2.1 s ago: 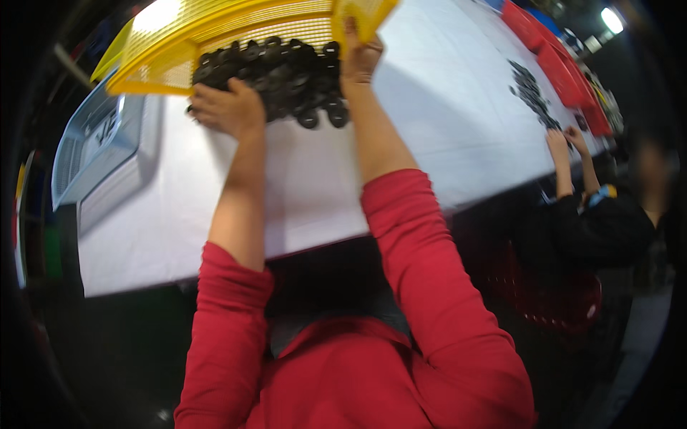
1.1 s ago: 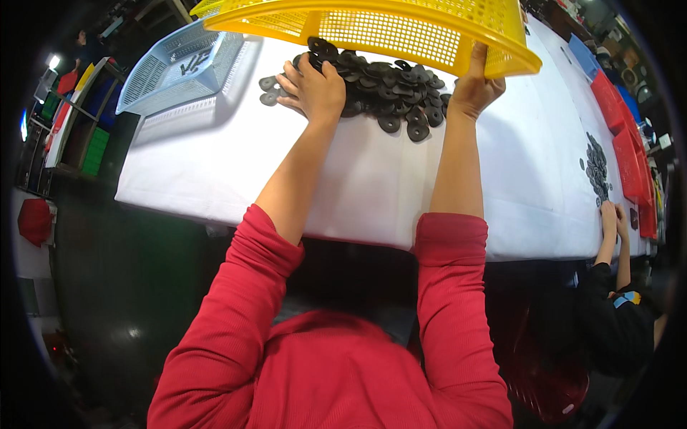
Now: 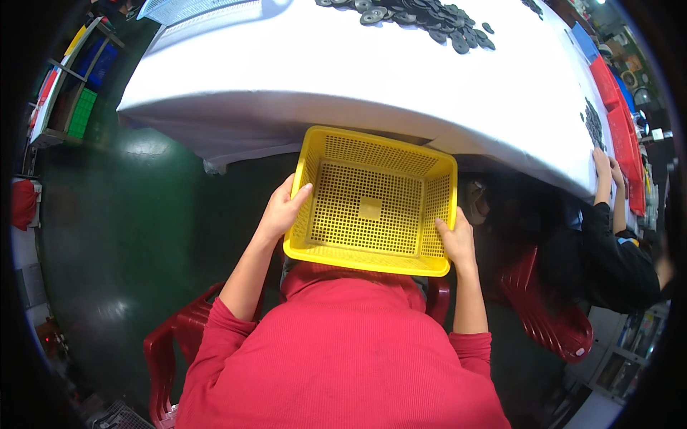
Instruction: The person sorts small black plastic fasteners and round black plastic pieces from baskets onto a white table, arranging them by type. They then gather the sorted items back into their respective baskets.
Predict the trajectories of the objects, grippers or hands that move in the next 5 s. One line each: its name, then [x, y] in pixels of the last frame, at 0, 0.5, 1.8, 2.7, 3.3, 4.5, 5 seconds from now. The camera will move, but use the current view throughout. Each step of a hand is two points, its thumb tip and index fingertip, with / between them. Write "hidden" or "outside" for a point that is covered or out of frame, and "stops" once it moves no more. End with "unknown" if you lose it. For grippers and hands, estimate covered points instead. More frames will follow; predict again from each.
round black plastic piece: hidden hidden [482, 43] [482, 95] hidden hidden hidden
round black plastic piece: hidden hidden hidden hidden hidden [400, 55] [401, 76]
left hand: [309, 184]/[312, 175] [358, 67]/[354, 72] [444, 43]/[440, 42] [428, 56]/[441, 43] [345, 13]/[357, 6] [385, 60]/[393, 42] [396, 80]/[404, 64]
right hand: [438, 218]/[444, 212] [479, 96]/[482, 94] [487, 55]/[488, 47] [481, 80]/[477, 70] [419, 146]/[404, 122] [433, 80]/[432, 65] [438, 77]/[431, 65]

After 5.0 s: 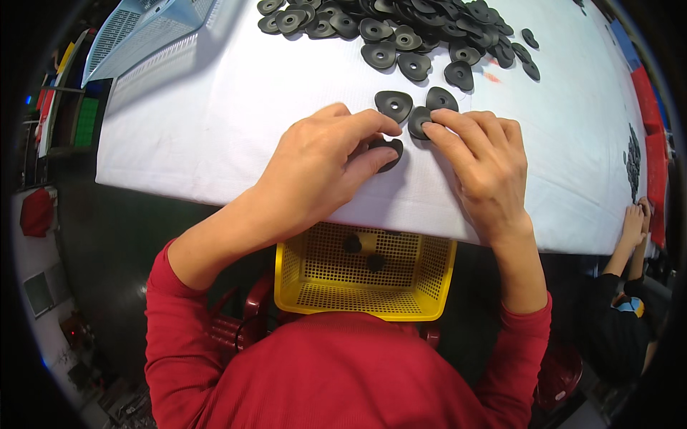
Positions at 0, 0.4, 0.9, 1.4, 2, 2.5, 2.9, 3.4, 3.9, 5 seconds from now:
round black plastic piece: [422, 123] [438, 162] [438, 162] [438, 162] [438, 162] [437, 162] hidden hidden hidden hidden
round black plastic piece: [441, 102] [441, 102] [441, 102] [441, 102] [441, 102] [417, 118] hidden hidden hidden hidden
round black plastic piece: [458, 75] [458, 75] [477, 130] [475, 132] [474, 134] hidden hidden hidden hidden hidden
round black plastic piece: [379, 55] [379, 55] [380, 58] [372, 79] [371, 79] [365, 107] hidden hidden hidden hidden
round black plastic piece: [414, 65] [414, 65] [414, 65] [411, 67] [415, 122] [415, 122] hidden hidden hidden hidden
round black plastic piece: [464, 54] [464, 54] [464, 54] [465, 67] [465, 80] hidden hidden hidden hidden hidden
left hand: [378, 161]/[391, 132] [380, 120]/[397, 94] [378, 73]/[385, 47] [360, 68]/[367, 58] [357, 45]/[363, 33] [362, 108]/[382, 77] [356, 274]/[378, 247] [387, 176]/[406, 166] [394, 154]/[414, 121] [348, 104]/[370, 76]
right hand: [446, 147]/[436, 128] [475, 109]/[469, 88] [488, 123]/[481, 107] [428, 79]/[419, 62] [478, 85]/[468, 65] [423, 116]/[415, 92] [386, 284]/[386, 268] [520, 23]/[517, 19] [451, 85]/[437, 60] [402, 117]/[399, 91]

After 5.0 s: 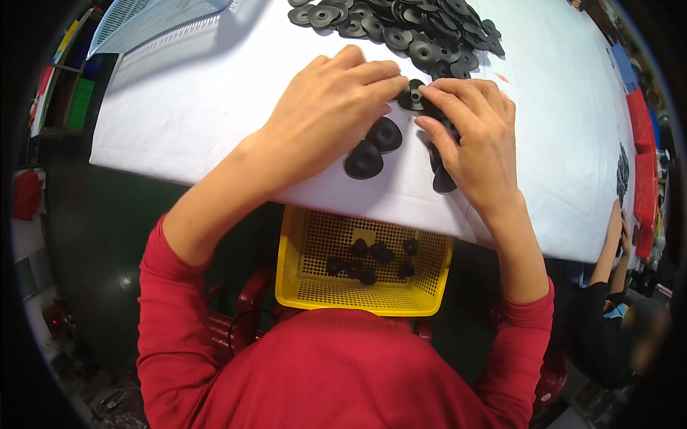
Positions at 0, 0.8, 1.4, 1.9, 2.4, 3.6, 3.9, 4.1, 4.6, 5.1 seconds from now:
round black plastic piece: [444, 179] [444, 179] [408, 180] [396, 189] [394, 194] hidden hidden hidden hidden hidden
round black plastic piece: hidden hidden [451, 125] [453, 126] [437, 141] hidden hidden hidden hidden hidden
round black plastic piece: hidden hidden hidden hidden hidden [465, 107] [440, 155] stops
round black plastic piece: hidden hidden hidden hidden hidden [507, 144] [498, 171] stops
round black plastic piece: hidden hidden [488, 120] [488, 120] [488, 120] [488, 120] [488, 120] [489, 121] [472, 158] [472, 158]
round black plastic piece: hidden hidden hidden hidden hidden hidden [448, 83] [454, 83] [430, 112] [430, 112]
round black plastic piece: hidden hidden hidden hidden hidden hidden [472, 82] [472, 82] [470, 81] [467, 127]
left hand: [377, 103]/[401, 81] [367, 151]/[391, 125] [351, 164]/[364, 142] [373, 119]/[392, 93] [401, 186]/[435, 132] [445, 121]/[464, 100] [430, 155]/[447, 136] [434, 112]/[448, 95] [433, 88]/[438, 71] [398, 100]/[405, 71]
right hand: [425, 122]/[425, 98] [412, 101]/[409, 79] [424, 189]/[434, 164] [448, 149]/[460, 123] [484, 176]/[491, 152] [497, 158]/[504, 140] [501, 166]/[503, 148] [491, 137]/[495, 119] [473, 99]/[474, 76] [452, 79]/[454, 62]

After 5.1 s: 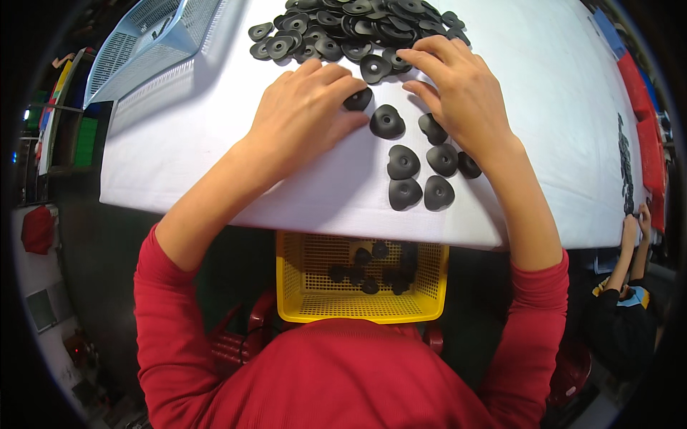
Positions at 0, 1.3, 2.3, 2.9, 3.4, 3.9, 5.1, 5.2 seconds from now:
round black plastic piece: [357, 99] [350, 114] hidden hidden hidden hidden hidden hidden
round black plastic piece: hidden hidden hidden hidden hidden [410, 135] [389, 189] [386, 192]
left hand: [359, 115]/[361, 84] [375, 70]/[376, 49] [389, 90]/[401, 70] [350, 253]/[374, 240] [305, 31]/[311, 20] [334, 104]/[353, 82] [354, 142]/[359, 125] [353, 144]/[359, 132]
right hand: [412, 82]/[410, 64] [412, 68]/[409, 52] [434, 91]/[426, 70] [384, 273]/[383, 241] [395, 196]/[390, 174] [411, 157]/[413, 130] [407, 172]/[407, 155] [414, 162]/[415, 140]

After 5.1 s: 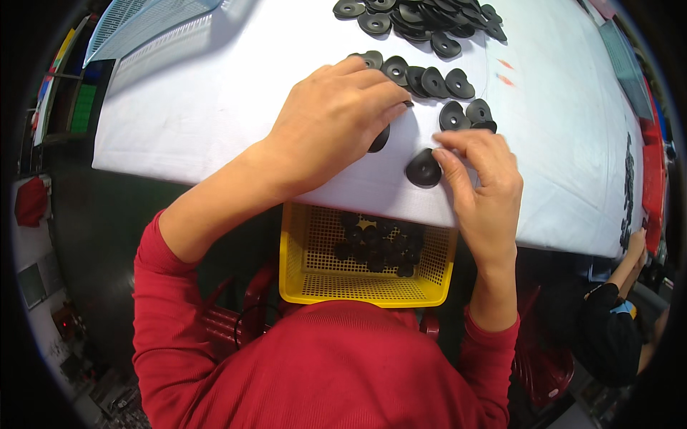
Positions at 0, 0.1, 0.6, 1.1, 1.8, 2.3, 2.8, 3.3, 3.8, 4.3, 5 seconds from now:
round black plastic piece: [377, 138] [377, 138] [377, 138] [377, 138] [377, 138] [377, 138] [377, 138] [363, 167] hidden hidden hidden
round black plastic piece: [406, 104] [402, 117] [388, 135] [388, 135] [388, 135] [388, 135] [388, 135] [392, 141] hidden hidden hidden
round black plastic piece: [453, 117] [453, 118] [445, 147] [445, 147] [445, 147] [445, 147] [445, 147] [433, 142] hidden hidden hidden
round black plastic piece: hidden hidden hidden [371, 101] [341, 102] [341, 102] [341, 102] hidden hidden hidden hidden
left hand: [389, 115]/[397, 98] [390, 116]/[396, 105] [393, 101]/[409, 76] [360, 94]/[368, 82] [361, 57]/[365, 46] [454, 114]/[468, 105] [386, 36]/[394, 27] [402, 121]/[407, 67] [373, 245]/[410, 209] [395, 148]/[419, 110] [374, 145]/[400, 110]
right hand: [441, 154]/[444, 136] [447, 145]/[453, 123] [452, 132]/[455, 107] [443, 119]/[439, 110] [448, 72]/[446, 58] [472, 69]/[471, 54] [490, 154]/[490, 134] [422, 127]/[436, 75] [428, 248]/[429, 199] outside [471, 109]/[456, 99]

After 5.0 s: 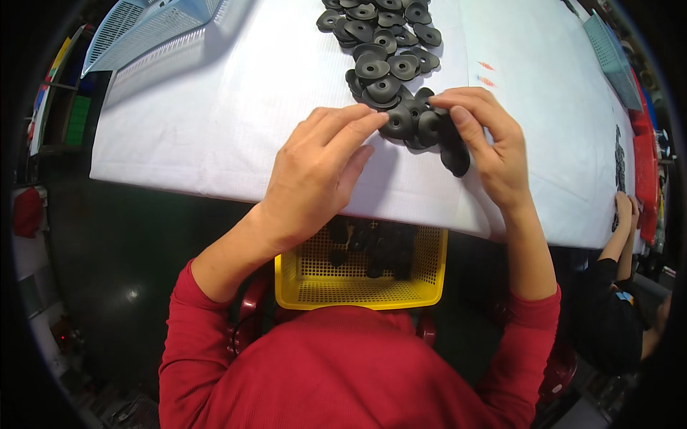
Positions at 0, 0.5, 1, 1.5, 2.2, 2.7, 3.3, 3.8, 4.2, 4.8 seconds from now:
round black plastic piece: hidden [421, 134] [411, 172] [411, 172] [411, 172] [411, 172] [411, 172] [411, 172] [351, 159] hidden
round black plastic piece: hidden hidden [453, 159] [455, 174] [455, 174] [455, 174] [455, 174] [455, 174] [455, 174] hidden
round black plastic piece: hidden hidden [472, 119] [472, 119] [484, 116] [487, 114] [490, 113] [490, 113] [454, 111] hidden
round black plastic piece: hidden hidden [451, 121] [451, 121] [451, 121] [454, 121] [502, 150] [504, 150] [458, 139] hidden
round black plastic piece: hidden hidden [485, 133] [485, 141] [489, 179] [489, 179] [489, 179] [489, 179] [450, 175] hidden
left hand: [361, 150]/[385, 115] [355, 162]/[371, 134] [376, 135]/[416, 109] [378, 147]/[406, 124] [411, 131]/[417, 116] [422, 113]/[440, 89] [437, 135]/[451, 120] [462, 112]/[473, 103] [365, 122]/[388, 96] [380, 203]/[402, 162]
right hand: [452, 111]/[438, 103] [433, 155]/[435, 125] [447, 182]/[451, 156] [479, 154]/[486, 129] [487, 117]/[486, 104] [453, 137]/[463, 113] [503, 163]/[507, 151] [507, 146]/[511, 127] [441, 151]/[445, 104] [400, 191]/[423, 147]

